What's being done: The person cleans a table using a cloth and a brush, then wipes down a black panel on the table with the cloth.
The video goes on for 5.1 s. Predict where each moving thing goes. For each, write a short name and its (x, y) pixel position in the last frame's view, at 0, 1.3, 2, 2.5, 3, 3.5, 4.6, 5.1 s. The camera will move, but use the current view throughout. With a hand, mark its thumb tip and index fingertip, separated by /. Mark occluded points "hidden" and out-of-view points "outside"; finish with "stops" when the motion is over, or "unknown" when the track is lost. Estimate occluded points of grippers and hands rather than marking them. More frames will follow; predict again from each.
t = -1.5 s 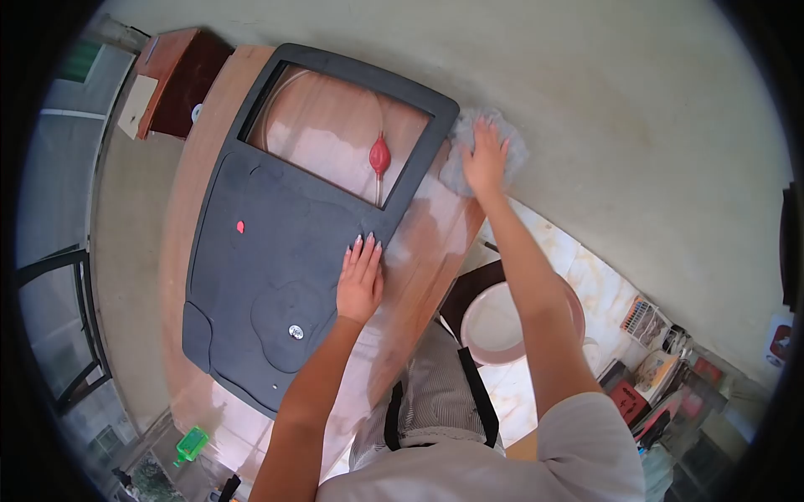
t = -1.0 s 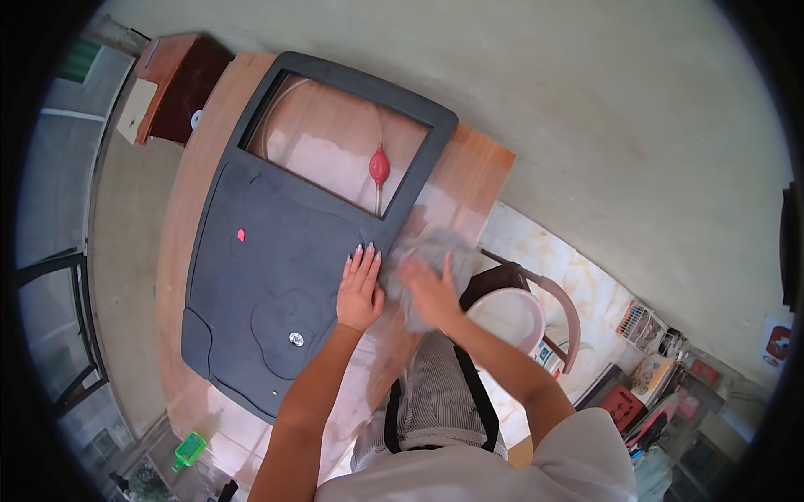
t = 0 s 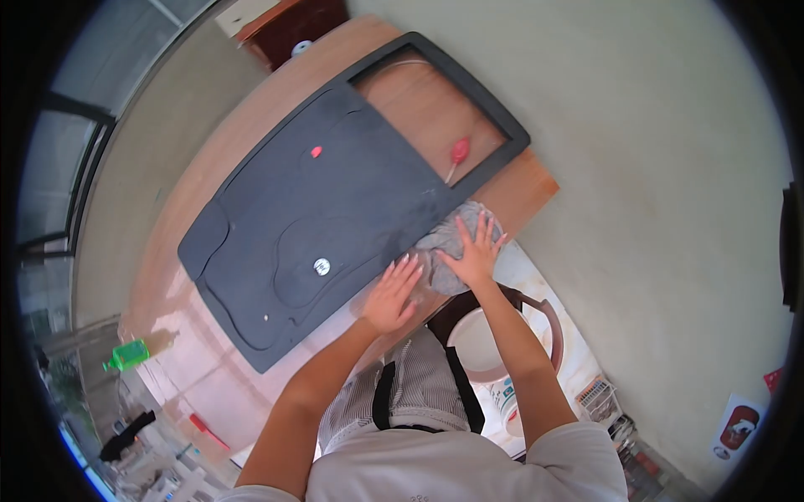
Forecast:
gray cloth: (455, 246) (292, 383) (257, 384) (259, 380) (240, 387) (241, 427) (238, 440) (228, 430)
left hand: (416, 302)/(420, 268) (279, 404)/(267, 390) (268, 425)/(259, 415) (267, 418)/(247, 408) (279, 437)/(263, 428) (258, 456)/(246, 452) (232, 464)/(223, 461) (224, 451)/(215, 448)
right hand: (441, 252)/(462, 218) (294, 396)/(278, 379) (259, 400)/(244, 388) (262, 392)/(241, 379) (253, 403)/(233, 396) (250, 438)/(233, 436) (252, 453)/(237, 449) (235, 442)/(220, 435)

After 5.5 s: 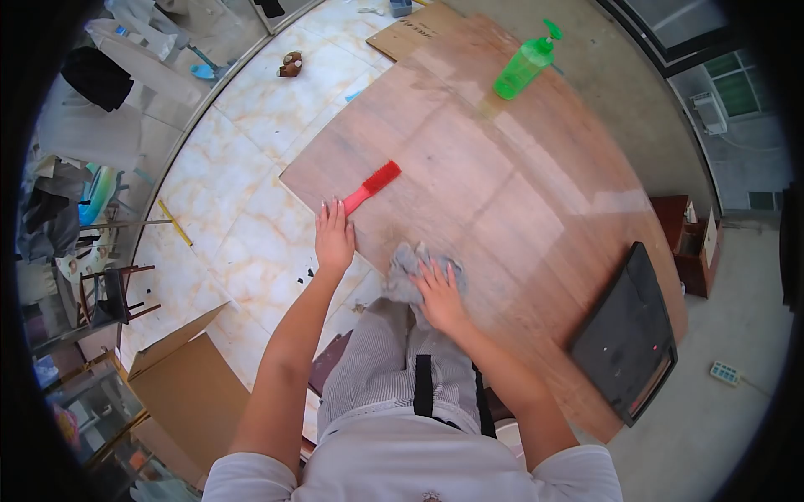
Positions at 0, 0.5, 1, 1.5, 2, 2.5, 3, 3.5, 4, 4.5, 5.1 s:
gray cloth: (423, 275) (412, 252) (420, 259) (441, 287) (517, 252) stops
red scrub brush: (362, 193) (362, 193) (362, 193) (362, 193) (362, 193) (370, 196) (406, 256) (402, 290) (398, 274) (405, 253) (403, 261)
left hand: (350, 224)/(341, 202) (396, 273)/(392, 244) (399, 266)/(400, 235) (424, 312)/(420, 278) (417, 296)/(410, 264) (363, 221)/(353, 202) (380, 276)/(384, 274) unknown
right hand: (422, 302)/(414, 277) (404, 273)/(397, 247) (406, 270)/(405, 245) (438, 306)/(437, 283) (498, 275)/(517, 255) (426, 286)/(432, 265) (409, 247)/(415, 237) (386, 285)/(402, 266) (389, 270)/(402, 254) (396, 252)/(409, 235) (394, 263)/(406, 244)

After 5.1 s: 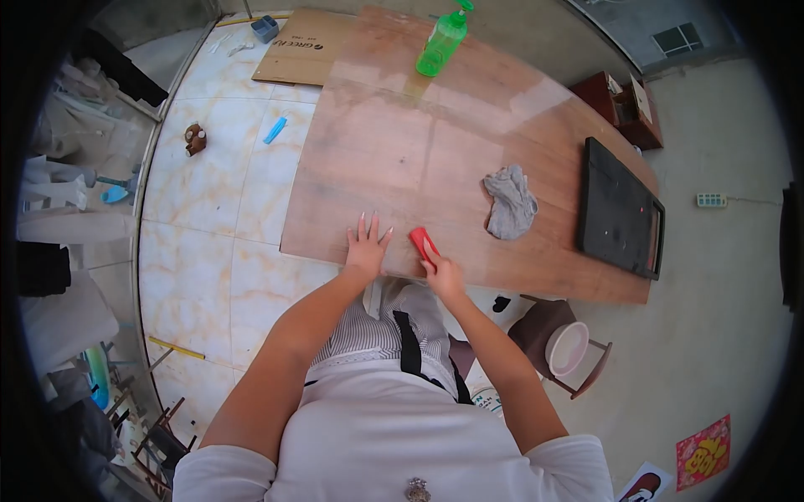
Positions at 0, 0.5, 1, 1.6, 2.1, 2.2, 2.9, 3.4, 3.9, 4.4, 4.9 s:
gray cloth: (510, 202) (510, 202) (510, 202) (510, 202) (510, 202) (510, 202) (510, 202) (510, 202) (510, 202) (509, 203) (445, 248)
red scrub brush: (431, 257) (430, 268) (428, 272) (440, 255) (420, 273) (437, 265) (442, 260) (432, 259) (378, 215) (384, 213) (384, 211)
right hand: (425, 264)/(426, 243) (426, 273)/(429, 253) (425, 275)/(428, 255) (432, 261)/(437, 241) (412, 278)/(415, 259) (431, 270)/(433, 252) (436, 265)/(441, 245) (424, 260)/(430, 242) (391, 226)/(386, 212) (497, 204)/(505, 192) (417, 249)/(416, 233)

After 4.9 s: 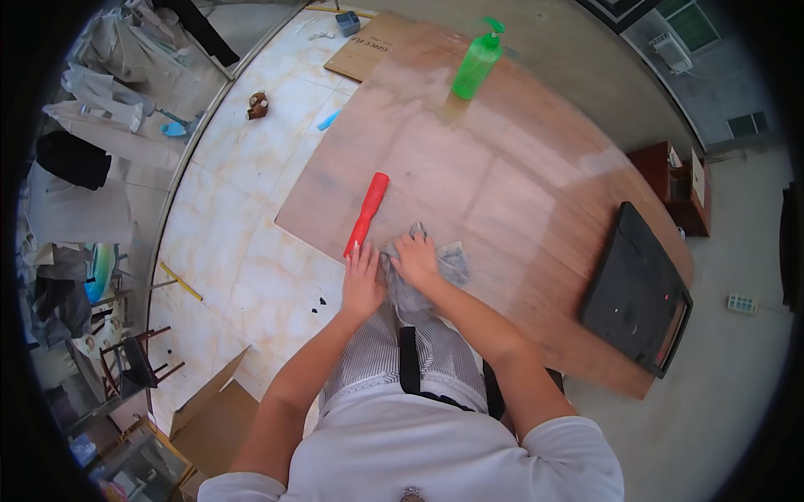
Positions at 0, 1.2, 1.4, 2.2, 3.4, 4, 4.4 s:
gray cloth: (422, 269) (434, 275) (446, 248) (530, 198) (512, 184) (521, 136) (461, 205)
left hand: (374, 284)/(375, 250) (355, 273)/(376, 248) (379, 281)/(400, 250) (504, 215)/(520, 178) (488, 198)/(494, 168) (498, 153)/(500, 127) (446, 228)/(443, 196)
right hand: (394, 261)/(398, 245) (437, 255)/(449, 253) (449, 226)/(473, 216) (503, 206)/(530, 185) (485, 197)/(504, 167) (496, 150)/(510, 128) (443, 228)/(450, 192)

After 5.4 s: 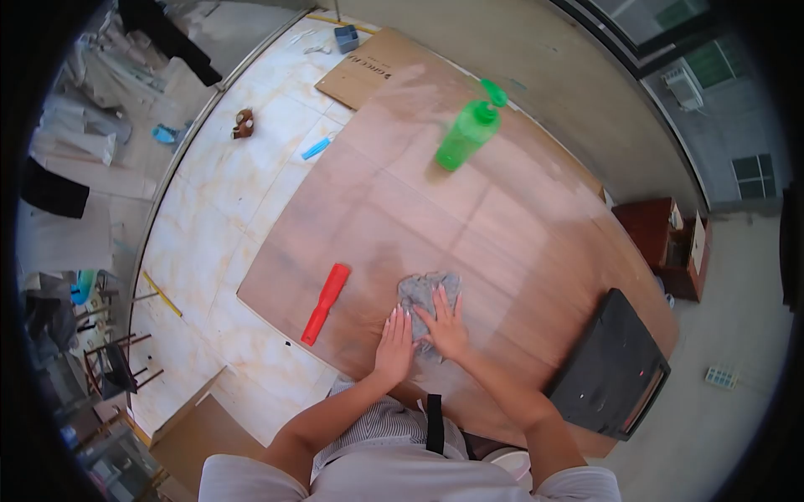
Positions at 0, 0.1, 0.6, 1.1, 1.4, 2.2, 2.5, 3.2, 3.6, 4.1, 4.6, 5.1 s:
gray cloth: (428, 306) (419, 278) (342, 197) (458, 360) (483, 313) (508, 268) (528, 225) (544, 189) (506, 270) (564, 164) (496, 329) (578, 235)
red scrub brush: (325, 304) (325, 304) (320, 316) (338, 306) (373, 297) stops
left hand: (416, 342)/(406, 313) (406, 314)/(391, 281) (352, 294)/(332, 263) (397, 321)/(399, 280) (477, 339)/(485, 302) (492, 299)/(508, 265) (501, 246)/(530, 217) (526, 213)/(544, 185) (488, 300)/(506, 267) (554, 180)/(566, 155) (481, 351)/(495, 330) (567, 254)/(582, 229)
right hand: (422, 338)/(416, 305) (414, 306)/(405, 272) (332, 220)/(337, 188) (439, 382)/(461, 358) (457, 321)/(485, 302) (483, 285)/(505, 266) (506, 236)/(528, 218) (528, 206)/(542, 188) (491, 291)/(506, 268) (557, 174)/(569, 161) (482, 346)/(499, 329) (563, 245)/(580, 231)

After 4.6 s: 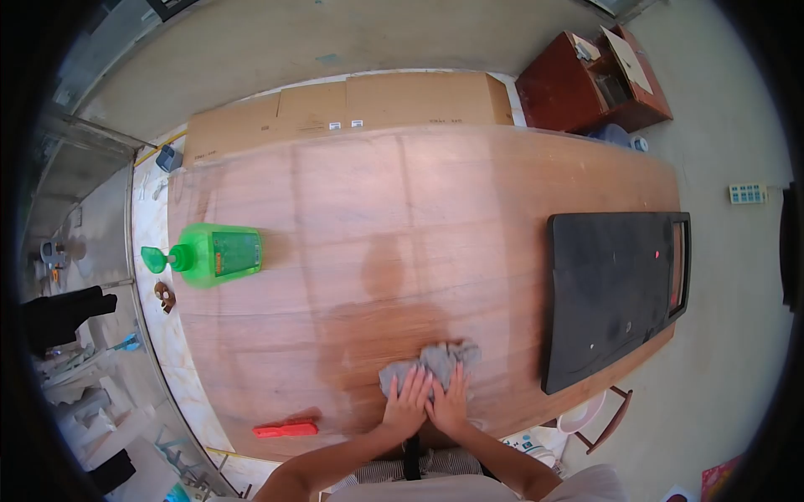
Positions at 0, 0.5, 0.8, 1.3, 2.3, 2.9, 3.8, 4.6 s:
gray cloth: (430, 373) (448, 208) (446, 151) (446, 357) (405, 309) (351, 144) (371, 337) (330, 241)
left hand: (427, 404)/(426, 377) (449, 245)/(446, 200) (445, 183)/(440, 143) (443, 397)/(444, 365) (407, 348)/(395, 315) (350, 168)/(340, 128) (383, 372)/(361, 343) (341, 281)/(320, 249)
right hand: (426, 397)/(431, 372) (441, 233)/(451, 199) (437, 173)/(448, 145) (436, 389)/(445, 363) (399, 345)/(401, 314) (345, 163)/(350, 129) (377, 369)/(365, 342) (340, 280)/(329, 248)

